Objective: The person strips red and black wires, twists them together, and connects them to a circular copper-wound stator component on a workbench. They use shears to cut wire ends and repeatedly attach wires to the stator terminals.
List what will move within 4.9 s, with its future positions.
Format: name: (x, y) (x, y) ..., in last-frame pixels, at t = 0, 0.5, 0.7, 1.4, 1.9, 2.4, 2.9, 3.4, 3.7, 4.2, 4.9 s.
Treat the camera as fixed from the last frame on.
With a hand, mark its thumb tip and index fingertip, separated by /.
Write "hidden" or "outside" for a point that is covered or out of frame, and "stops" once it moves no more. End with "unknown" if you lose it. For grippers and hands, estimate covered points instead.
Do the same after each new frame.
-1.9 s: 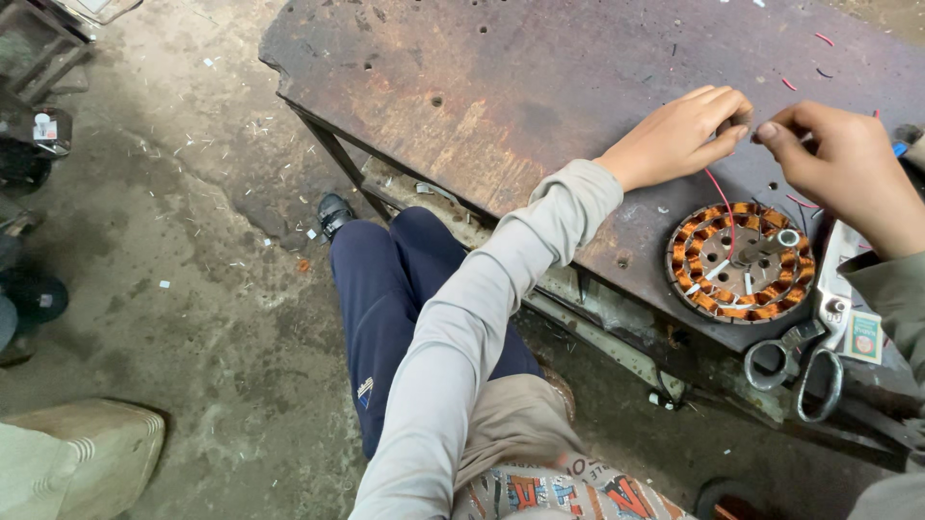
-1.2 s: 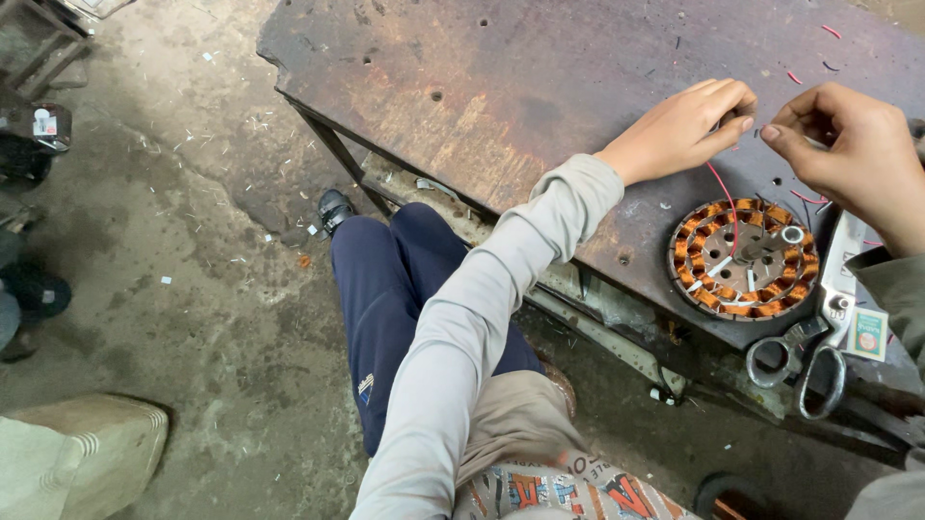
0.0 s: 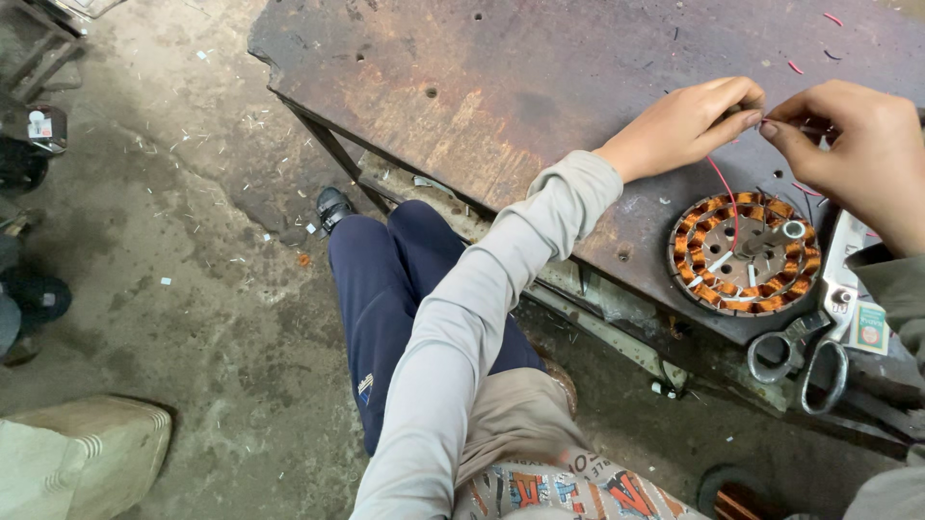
left hand: (754, 120)/(755, 106) (755, 129)/(755, 117) (755, 129)/(753, 119) (753, 123)/(749, 124) (758, 127)/(762, 108) (751, 126)/(751, 112) (747, 124)/(737, 116) (743, 122)/(731, 120) (743, 113)/(730, 114) (757, 119)/(761, 104) (755, 115)/(755, 103)

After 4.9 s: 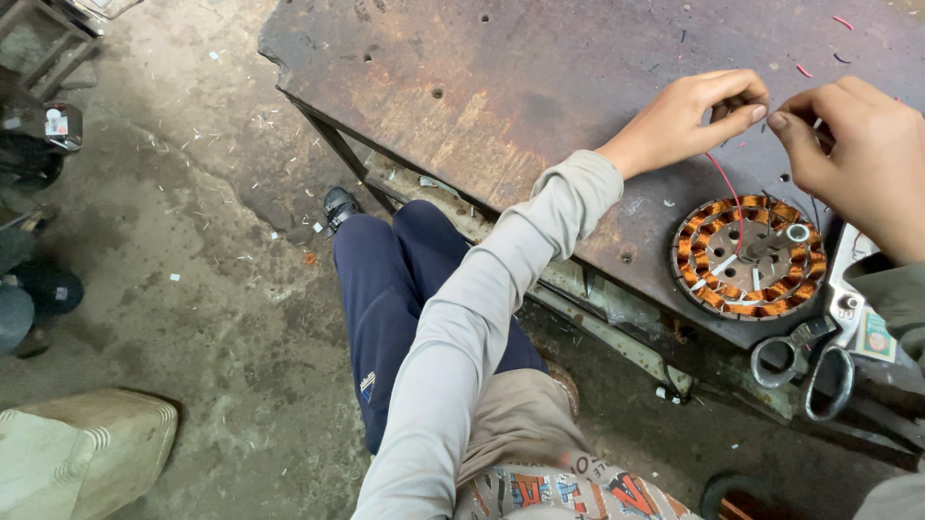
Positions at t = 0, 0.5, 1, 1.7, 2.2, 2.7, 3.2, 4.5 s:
red and black lead wire with white sleeve: (818, 133) (823, 138) (816, 131) (813, 131) (810, 130) (809, 131) (804, 132) (798, 134)
left hand: (761, 115)/(761, 103) (760, 115)/(757, 105) (759, 113)/(752, 105) (763, 120)/(767, 102) (761, 106)/(755, 102) (760, 117)/(761, 104) (757, 117)/(752, 110) (757, 116)/(738, 118)

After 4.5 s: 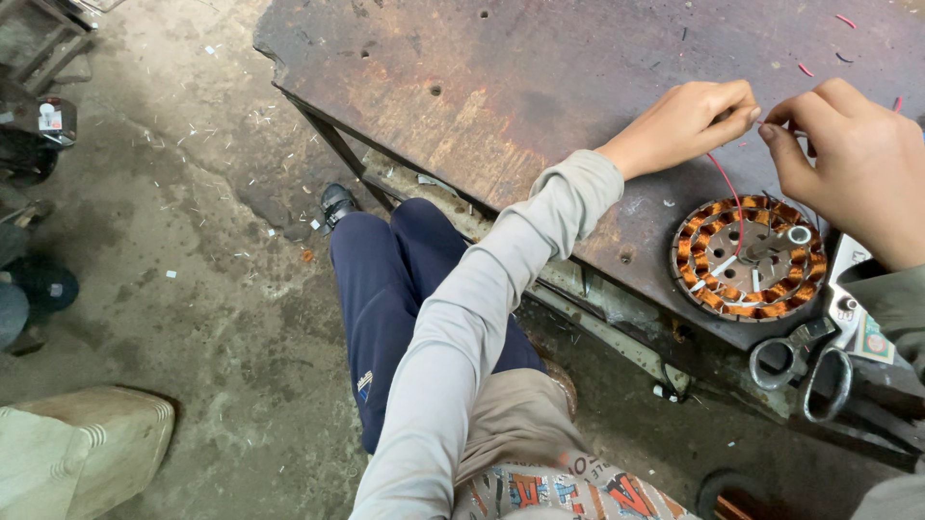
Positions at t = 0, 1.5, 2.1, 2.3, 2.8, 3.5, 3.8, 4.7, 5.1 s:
red and black lead wire with white sleeve: (798, 133) (798, 135) (807, 131) (810, 130) (809, 136) (797, 140) (797, 139) (783, 136) (779, 124)
left hand: (757, 115)/(738, 117) (760, 106)/(740, 116) (762, 120)/(761, 104) (760, 118)/(756, 104) (760, 117)/(757, 104) (745, 126)/(743, 110) (744, 124)/(744, 108) (742, 124)/(746, 109) (750, 124)/(756, 106)

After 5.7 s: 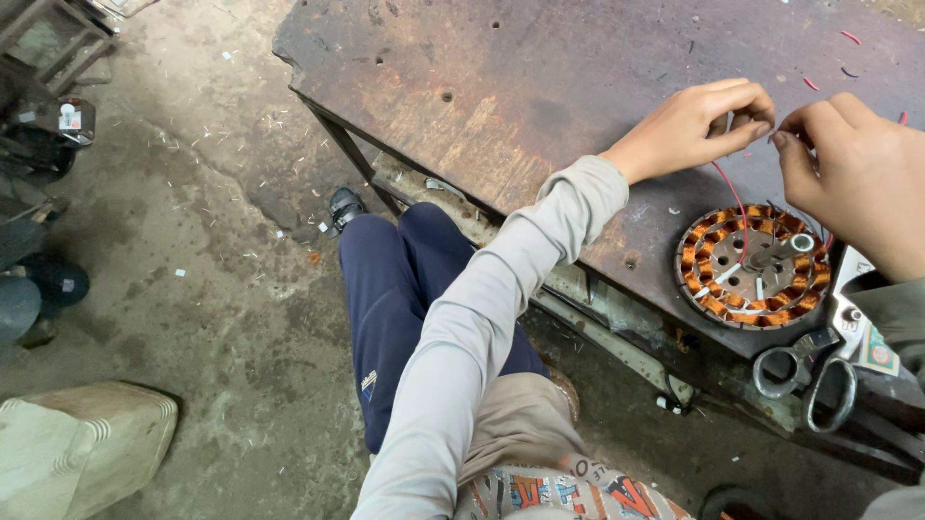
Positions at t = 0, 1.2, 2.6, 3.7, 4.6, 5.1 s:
red and black lead wire with white sleeve: (807, 149) (789, 149) (794, 153) (786, 140) (802, 145) (843, 213)
left hand: (761, 132)/(763, 120) (752, 146)/(747, 127) (760, 133)/(743, 132) (762, 132)/(757, 123) (760, 133)/(748, 129) (732, 126)/(724, 123)
right hand: (778, 135)/(795, 139) (772, 148)/(784, 148) (767, 144)/(783, 150) (779, 139)/(795, 146) (784, 142)/(797, 141) (850, 137)/(844, 138)

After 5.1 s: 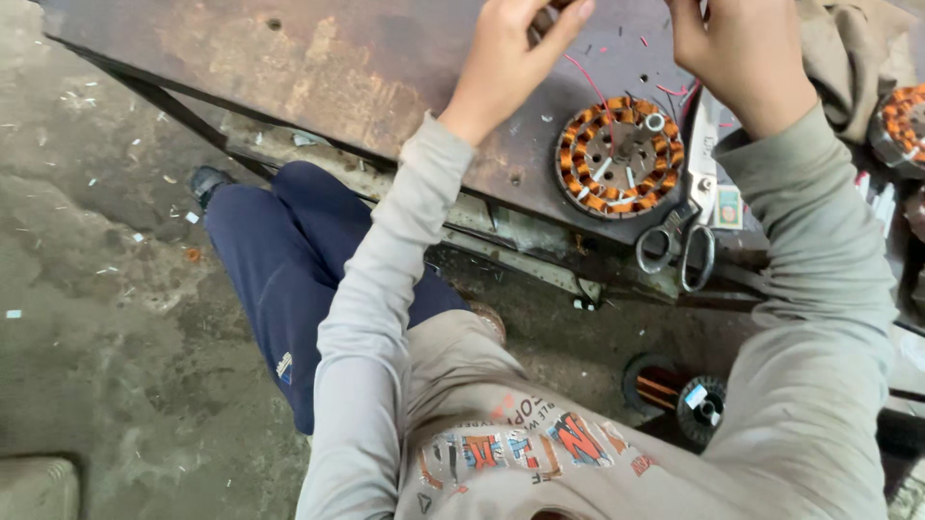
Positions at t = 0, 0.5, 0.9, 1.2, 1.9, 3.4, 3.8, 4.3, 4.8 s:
red and black lead wire with white sleeve: (691, 90) (679, 166) (669, 227) (632, 222) (623, 232) (603, 202) (606, 205) (621, 205) (633, 209)
left hand: (584, 14)/(576, 12) (577, 199)/(579, 164) (608, 188)/(605, 170) (595, 195)/(593, 182) (588, 212)/(590, 199) (589, 208)/(583, 198) (588, 191)/(590, 181) (601, 195)/(609, 180) (603, 215)/(604, 202)

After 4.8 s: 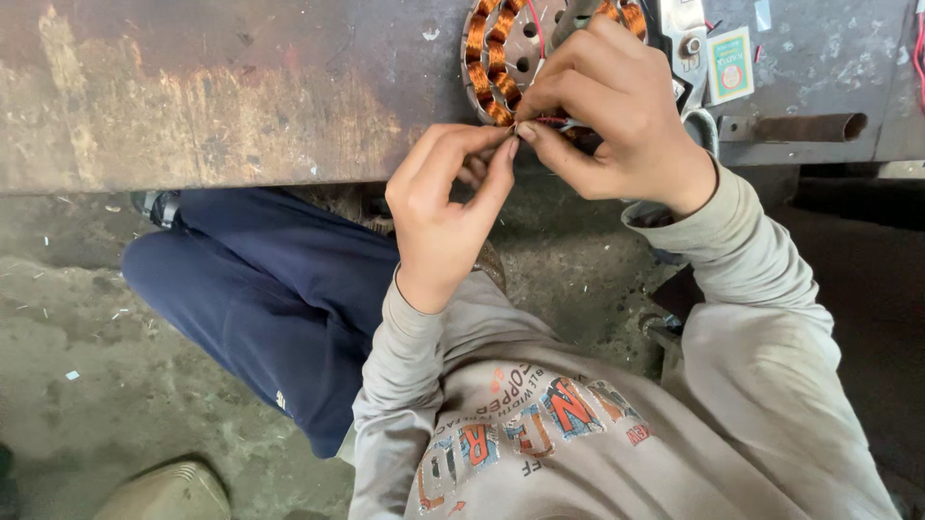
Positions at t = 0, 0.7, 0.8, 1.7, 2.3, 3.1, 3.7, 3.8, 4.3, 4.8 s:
red and black lead wire with white sleeve: (549, 121) (556, 130) (561, 125) (576, 117) (577, 121) (574, 114) (578, 116) stops
left hand: (508, 148)/(500, 132) (509, 127)/(519, 98) (491, 133)/(513, 102) (534, 158)/(528, 136) (526, 87)/(536, 51) (528, 101)/(529, 79) (533, 112)/(538, 83) (530, 114)/(533, 87) (533, 117)/(536, 91) (534, 128)/(537, 102)
right hand: (529, 127)/(534, 111) (541, 139)/(550, 121) (541, 137)/(549, 119) (548, 126)/(557, 105) (544, 134)/(549, 111) (548, 128)/(556, 104) (556, 135)/(563, 103) (552, 132)/(558, 105) (554, 137)/(559, 112) (553, 136)/(559, 115)

